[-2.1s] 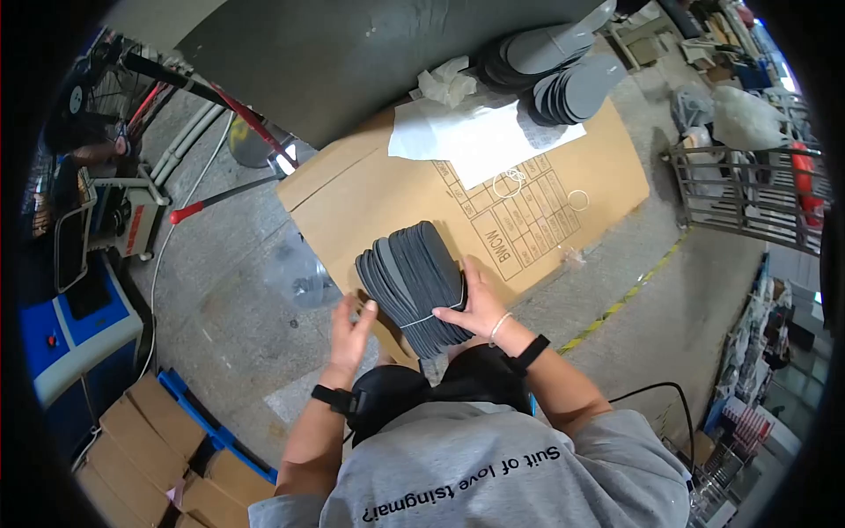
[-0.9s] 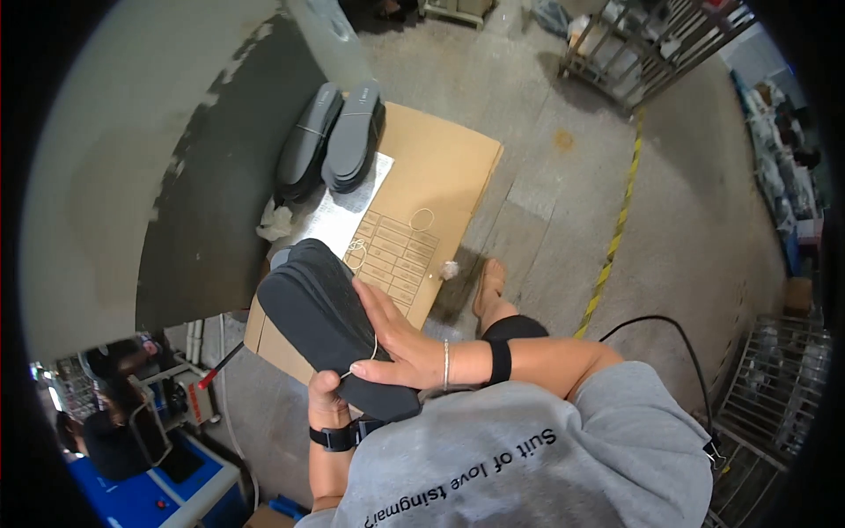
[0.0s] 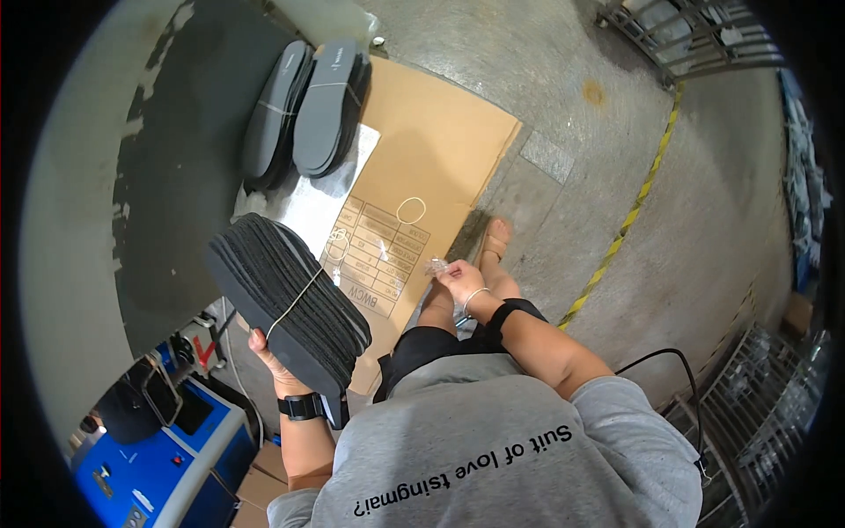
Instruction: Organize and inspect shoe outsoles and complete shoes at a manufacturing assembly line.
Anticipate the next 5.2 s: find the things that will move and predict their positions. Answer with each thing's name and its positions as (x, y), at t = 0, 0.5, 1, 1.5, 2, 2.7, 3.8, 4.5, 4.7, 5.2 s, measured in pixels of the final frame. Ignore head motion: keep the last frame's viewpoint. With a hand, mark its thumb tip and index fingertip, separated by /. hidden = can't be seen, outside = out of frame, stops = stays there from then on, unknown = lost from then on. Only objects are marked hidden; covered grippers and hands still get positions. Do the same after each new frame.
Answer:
banded stack of dark gray insoles: (291, 301) (288, 321) (286, 309) (395, 200) (464, 57) (455, 40) (460, 17) (491, 31) (472, 14) outside
crumpled clear plastic scrap: (437, 268) (445, 261) (487, 229) (564, 159) (589, 55) outside outside (386, 0) outside hidden
left hand: (252, 332)/(283, 287) (261, 344)/(288, 311) (256, 333)/(284, 299) (349, 230)/(385, 193) (438, 60)/(463, 59) (470, 43)/(469, 52) (454, 5)/(459, 36) (475, 10)/(500, 51) outside/(479, 39) outside/(446, 12)
right hand: (434, 276)/(445, 273) (446, 267)/(449, 265) (491, 239)/(495, 238) (586, 164)/(587, 162) (610, 47)/(610, 47) outside outside (398, 4)/(398, 3) outside outside

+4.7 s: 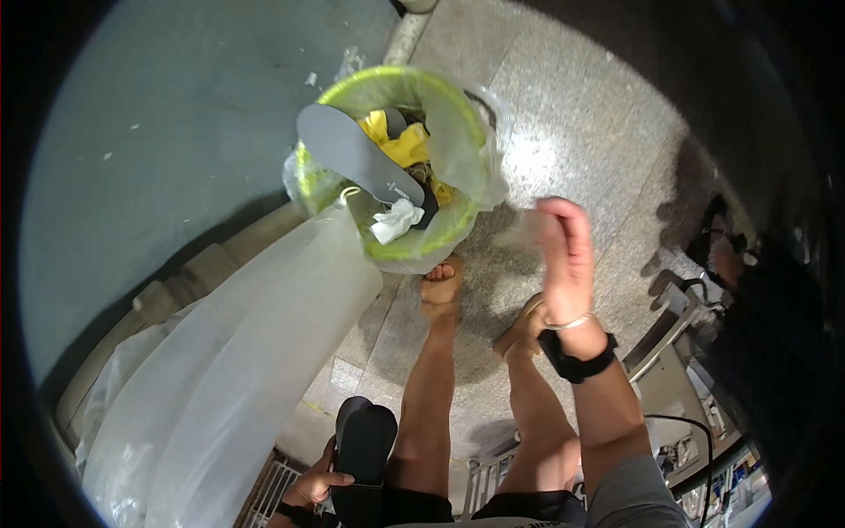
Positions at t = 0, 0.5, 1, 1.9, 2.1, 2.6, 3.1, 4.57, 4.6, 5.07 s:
banded stack of dark gray insoles: (362, 455) (378, 471) outside outside outside outside outside outside outside (618, 514)
left hand: (350, 481)/(341, 441) (360, 502)/(356, 442) outside/(536, 518) outside outside outside outside outside outside outside
right hand: (536, 226)/(535, 208) (489, 337)/(489, 308) outside/(563, 484) outside outside outside outside outside outside/(599, 526) (616, 527)/(611, 507)

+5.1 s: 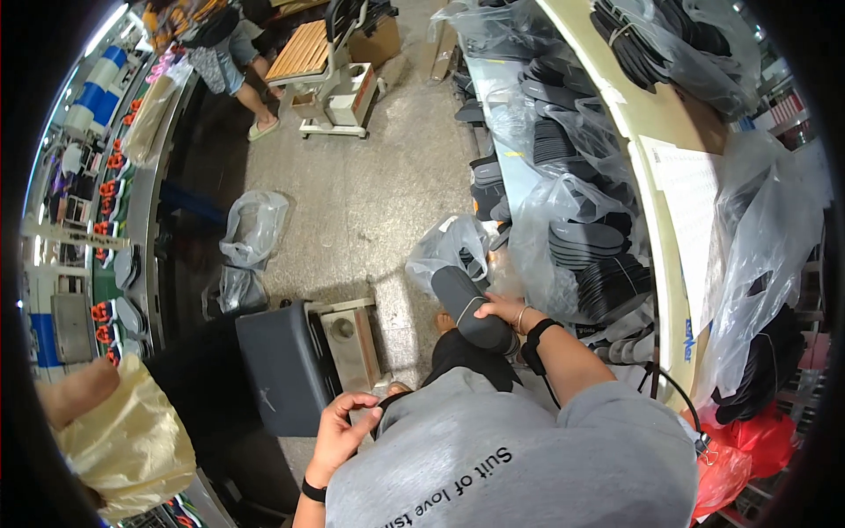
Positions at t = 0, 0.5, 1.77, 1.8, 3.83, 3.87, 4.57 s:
banded stack of dark gray insoles: (471, 309) (492, 276) (444, 186) (442, 185) (488, 181) (486, 181) hidden
left hand: (377, 411)/(375, 403) (357, 223)/(360, 213) (359, 112)/(358, 114) (360, 113)/(360, 115) (299, 164)/(317, 162) (300, 164)/(317, 160) (349, 126)/(359, 128)
right hand: (479, 314)/(485, 297) (503, 288)/(509, 266) (447, 178)/(455, 200) (446, 179)/(455, 200) (477, 176)/(499, 192) (475, 178)/(497, 193) (299, 193)/(296, 203)

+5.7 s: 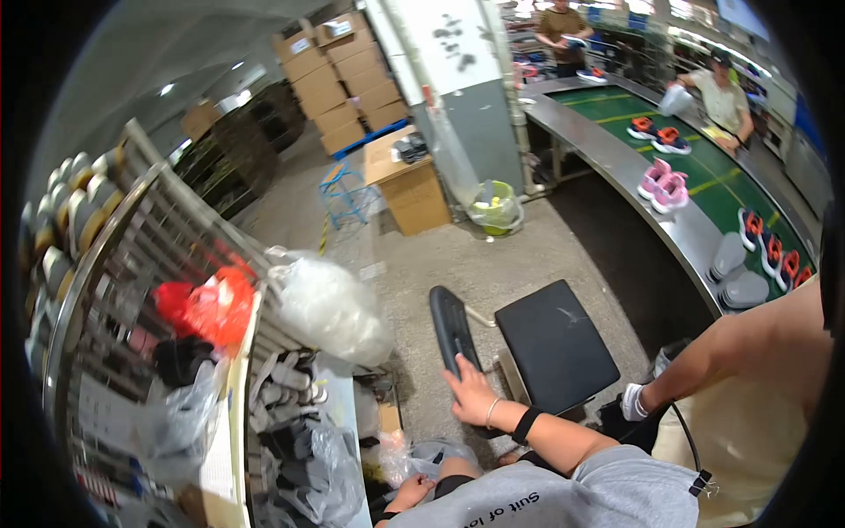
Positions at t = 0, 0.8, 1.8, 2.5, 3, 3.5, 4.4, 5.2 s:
black padded chair with metal base: (539, 346) (530, 334) (546, 313) (561, 325) stops
left hand: (436, 483)/(427, 485) (421, 342)/(421, 339) (372, 311)/(369, 318) (454, 218)/(455, 223) (500, 179)/(499, 185) (548, 160)/(548, 167) (561, 142)/(560, 149) (618, 129)/(612, 125)
right hand: (455, 404)/(444, 370) (438, 370)/(469, 367) (465, 272)/(481, 277) (492, 250)/(499, 256) (550, 220)/(555, 231) (563, 202)/(567, 211) (591, 163)/(594, 166) (653, 137)/(673, 142)

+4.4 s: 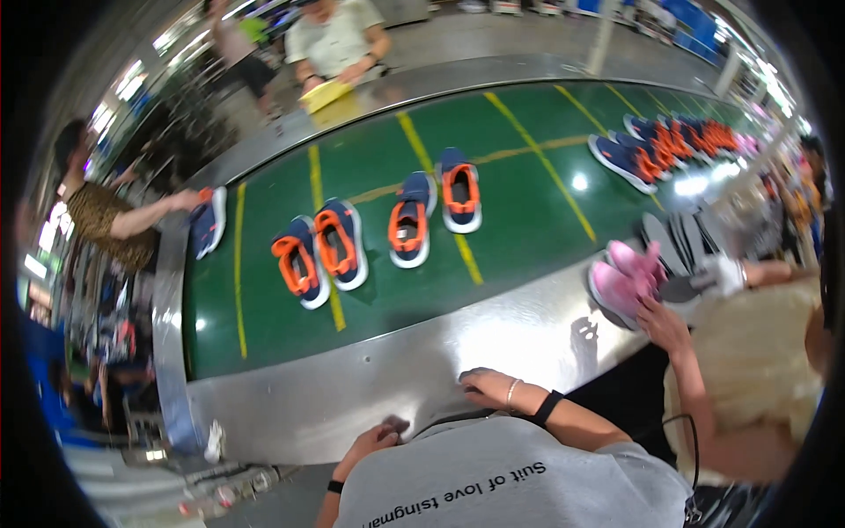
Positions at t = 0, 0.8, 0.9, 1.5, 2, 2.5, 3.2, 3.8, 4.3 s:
navy and orange sneaker: (300, 263) (303, 253) (303, 254) (319, 335) (361, 385) (350, 396) (342, 406) (346, 409) (353, 417)
navy and orange sneaker: (341, 244) (342, 242) (342, 244) (365, 332) (412, 383) stops
pair of navy and orange sneakers: (436, 205) (429, 197) (431, 200) (491, 309) (461, 365) stops
left hand: (393, 434)/(389, 428) (341, 268)/(317, 269) (340, 270)/(317, 270) (350, 366)/(337, 356) (341, 389)/(336, 381) (321, 359)/(332, 355) (308, 359)/(326, 362) (313, 362)/(330, 366) (323, 373)/(343, 377)
right hand: (470, 396)/(465, 386) (433, 222)/(458, 185) (422, 230)/(452, 202) (509, 342)/(510, 327) (425, 394)/(419, 358) (341, 361)/(344, 358) (334, 356)/(330, 362) (340, 360)/(338, 367) (353, 367)/(348, 372)

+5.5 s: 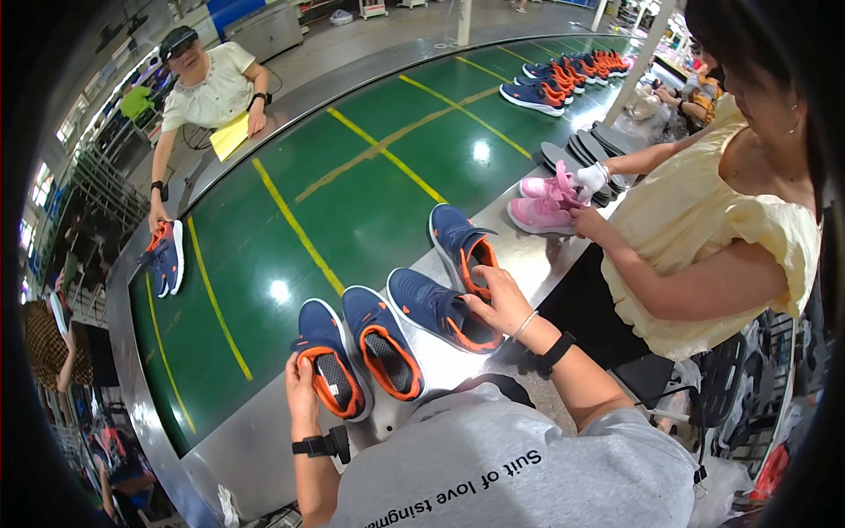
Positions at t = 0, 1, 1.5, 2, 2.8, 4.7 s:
navy and orange sneaker: (330, 360) (340, 330) (412, 308) (420, 307) (461, 268) (463, 281)
navy and orange sneaker: (382, 343) (403, 335) (459, 279) (455, 273) (488, 234) (478, 252)
pair of navy and orange sneakers: (456, 284) (478, 282) (530, 219) stops
left hand: (310, 360)/(308, 350) (375, 360)/(364, 347) (456, 326)/(452, 328) (410, 360)/(414, 366) (404, 405)/(408, 410) (401, 494)/(407, 494)
right hand: (469, 296)/(477, 273) (479, 308)/(473, 291) (517, 308)/(522, 297) (457, 353)/(443, 339) (473, 309)/(466, 296) (399, 395)/(386, 382)

